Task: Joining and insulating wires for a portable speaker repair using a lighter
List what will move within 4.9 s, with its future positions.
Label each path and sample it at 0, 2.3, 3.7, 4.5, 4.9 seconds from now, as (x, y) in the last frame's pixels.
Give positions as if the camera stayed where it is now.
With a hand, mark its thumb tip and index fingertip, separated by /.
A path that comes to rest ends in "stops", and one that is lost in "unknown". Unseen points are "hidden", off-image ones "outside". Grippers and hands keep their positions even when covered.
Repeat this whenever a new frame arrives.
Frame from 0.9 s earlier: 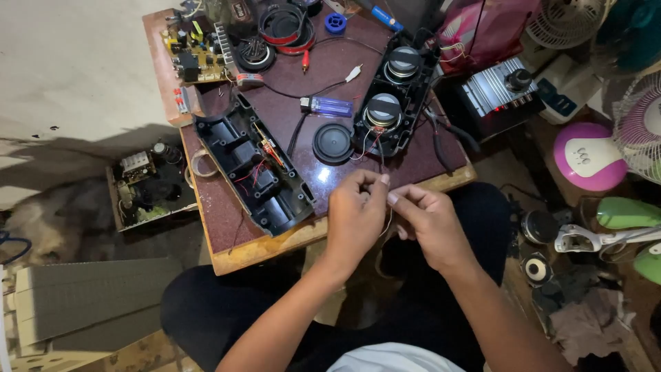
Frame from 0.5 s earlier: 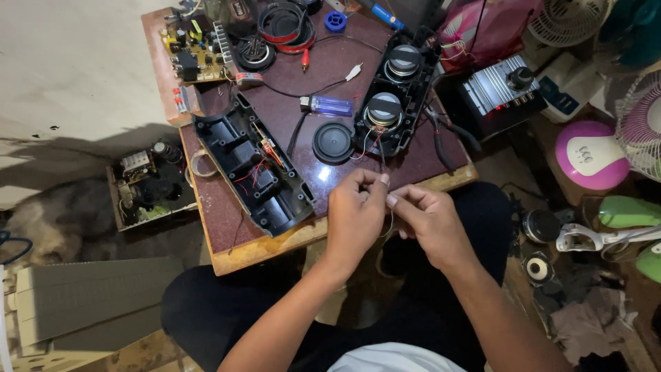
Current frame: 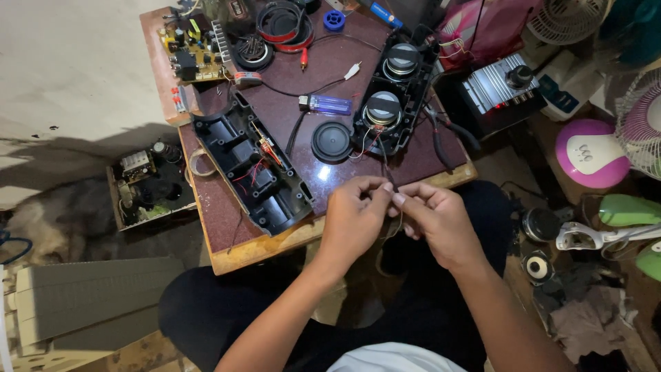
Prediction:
blue and white wire: (399, 221) (413, 220) (432, 194) (437, 199) (438, 202)
black heat-shrink tube: hidden (407, 178) (420, 153) stops
right hand: (395, 197)/(390, 193) (414, 187)/(413, 178) (422, 153)/(421, 146) (422, 156)/(420, 147) (426, 154)/(415, 150)

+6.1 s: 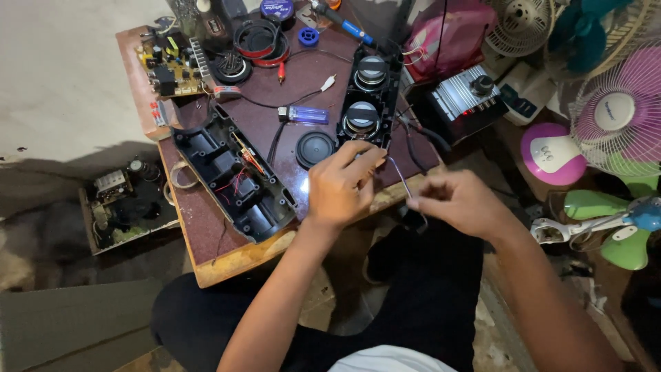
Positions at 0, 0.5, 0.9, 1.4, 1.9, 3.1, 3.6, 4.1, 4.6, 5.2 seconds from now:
blue and white wire: (407, 190) (418, 217) (394, 214) (388, 242) (395, 242) (415, 234) (424, 239) (424, 229) (423, 228) (431, 224)
black heat-shrink tube: hidden hidden hidden (369, 184) (373, 182) (390, 183) hidden hidden hidden (396, 164)
left hand: (364, 160)/(384, 157) (375, 175)/(393, 159) (414, 276)/(394, 266) (414, 293)/(410, 301) (417, 297)/(412, 305) (390, 186)/(385, 170) (394, 185)/(387, 171) (383, 174)/(386, 171) (389, 173)/(389, 166) (378, 167)/(383, 162)
right hand: (416, 203)/(409, 202) (430, 249)/(426, 248) (394, 250)/(394, 249) (380, 229)/(385, 234) (382, 192)/(373, 192) (398, 193)/(395, 180) (407, 173)/(405, 164) (403, 171)/(399, 166) (402, 169)/(399, 165) (412, 163)/(407, 155)

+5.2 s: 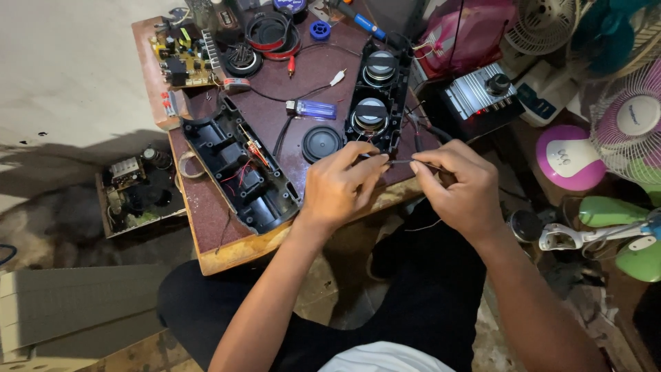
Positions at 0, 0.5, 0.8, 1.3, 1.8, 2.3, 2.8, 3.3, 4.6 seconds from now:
blue and white wire: (432, 224) (442, 214) (457, 195) (445, 188) (440, 190) (438, 185) (440, 208) (424, 198) hidden
black heat-shrink tube: (399, 162) (401, 149) (401, 137) (401, 119) (397, 129) (393, 140) (389, 151) (382, 152) (376, 155)
left hand: (381, 165)/(386, 159) (354, 153)/(362, 124) (364, 156)/(367, 137) (370, 160)/(368, 142) (371, 157)/(367, 143) (370, 157)/(372, 149) (373, 158)/(378, 148) (370, 156)/(376, 147) (369, 162)/(376, 153)
right hand: (416, 162)/(411, 154) (410, 147)/(408, 143) (408, 125)/(402, 124) (392, 120)/(386, 115) (387, 125)/(381, 119) (395, 128)/(388, 122) (404, 151)/(399, 142) (392, 148)/(384, 143) (381, 152)/(377, 148)

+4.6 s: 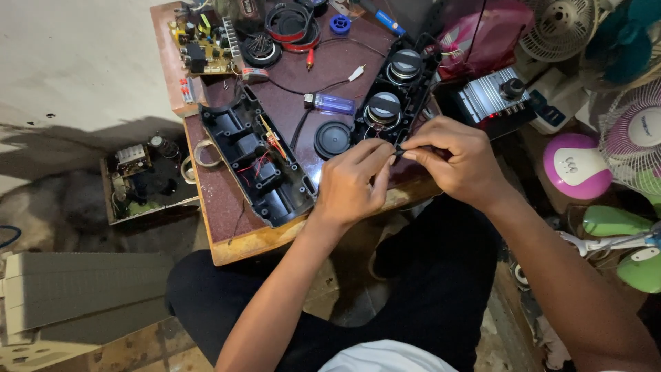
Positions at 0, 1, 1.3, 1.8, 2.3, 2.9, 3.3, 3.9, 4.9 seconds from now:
blue and white wire: hidden (403, 155) (453, 169) (470, 193) (420, 163) stops
black-handled pliers: hidden (450, 129) (450, 129) (450, 129) (450, 129) (450, 129) (438, 118) (462, 113) (407, 176)
black heat-shrink tube: (400, 151) (460, 172) (476, 178) (476, 185) (477, 192) hidden hidden hidden (382, 170)
left hand: (391, 158)/(398, 149) (390, 160)/(397, 149) (386, 157)/(393, 149) (384, 161)/(390, 152) (424, 197)/(427, 179) (415, 191)/(421, 183) (389, 176)/(392, 169) (386, 166)/(387, 159) (387, 169)/(389, 170)
right hand: (404, 148)/(401, 144) (417, 158)/(414, 152) (490, 185)/(485, 181) (576, 264)/(579, 271) (490, 203)/(489, 194) (421, 183)/(418, 183) (436, 133)/(449, 112) (468, 130)/(464, 117) (419, 174)/(412, 159)

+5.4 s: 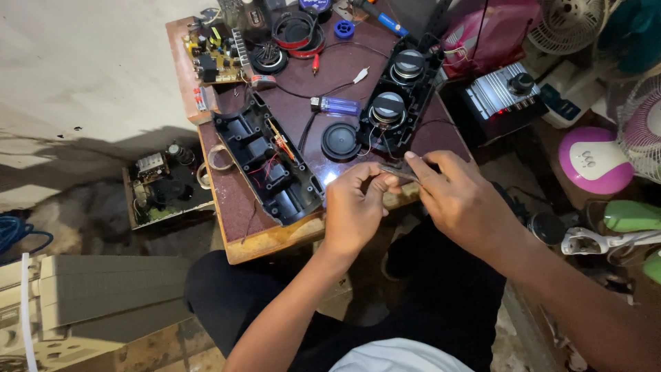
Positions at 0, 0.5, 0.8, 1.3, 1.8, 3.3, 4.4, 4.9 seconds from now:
black-handled pliers: (407, 175) (405, 179) (415, 180) (417, 188) (414, 179) (461, 123) (442, 130) (442, 130)
black heat-shrink tube: (386, 170) hidden hidden hidden hidden hidden (400, 163) (467, 154)
left hand: (394, 174)/(395, 177) (392, 180)/(394, 185) (399, 177)/(385, 147) (407, 178)/(410, 172) (403, 173)/(408, 162) (399, 163)/(398, 153) (395, 166)/(394, 154) (379, 164)/(385, 163)
right hand: (427, 175)/(417, 167) (416, 185)/(410, 169) (413, 182)/(420, 175) (418, 188)/(424, 187) (423, 175)/(415, 168) (464, 138)/(470, 131) (403, 174)/(394, 164) (473, 154)/(471, 154)

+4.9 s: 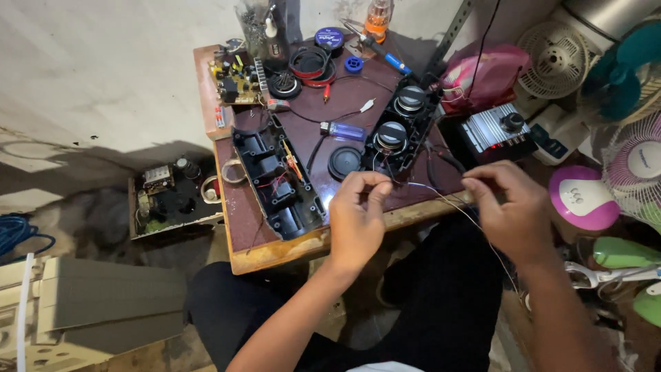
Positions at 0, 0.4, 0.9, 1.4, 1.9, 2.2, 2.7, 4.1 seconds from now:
blue and white wire: (468, 217) (468, 217) (446, 229) (432, 212) (413, 188) (417, 190) (423, 204) (410, 203)
black heat-shrink tube: (462, 181) hidden hidden hidden hidden hidden hidden (432, 140)
left hand: (382, 185)/(387, 185) (363, 201)/(371, 186) (425, 231)/(455, 210) (374, 204)/(399, 184) (396, 222)/(427, 196) (427, 206)/(437, 174) (422, 151)/(441, 136) (413, 144)/(425, 139)
right hand: (467, 181)/(465, 181) (477, 231)/(475, 228) (444, 255)/(444, 254) (468, 251)/(464, 250) (436, 215)/(432, 216) (439, 190)/(433, 190) (439, 150)/(436, 146) (441, 139)/(439, 132)

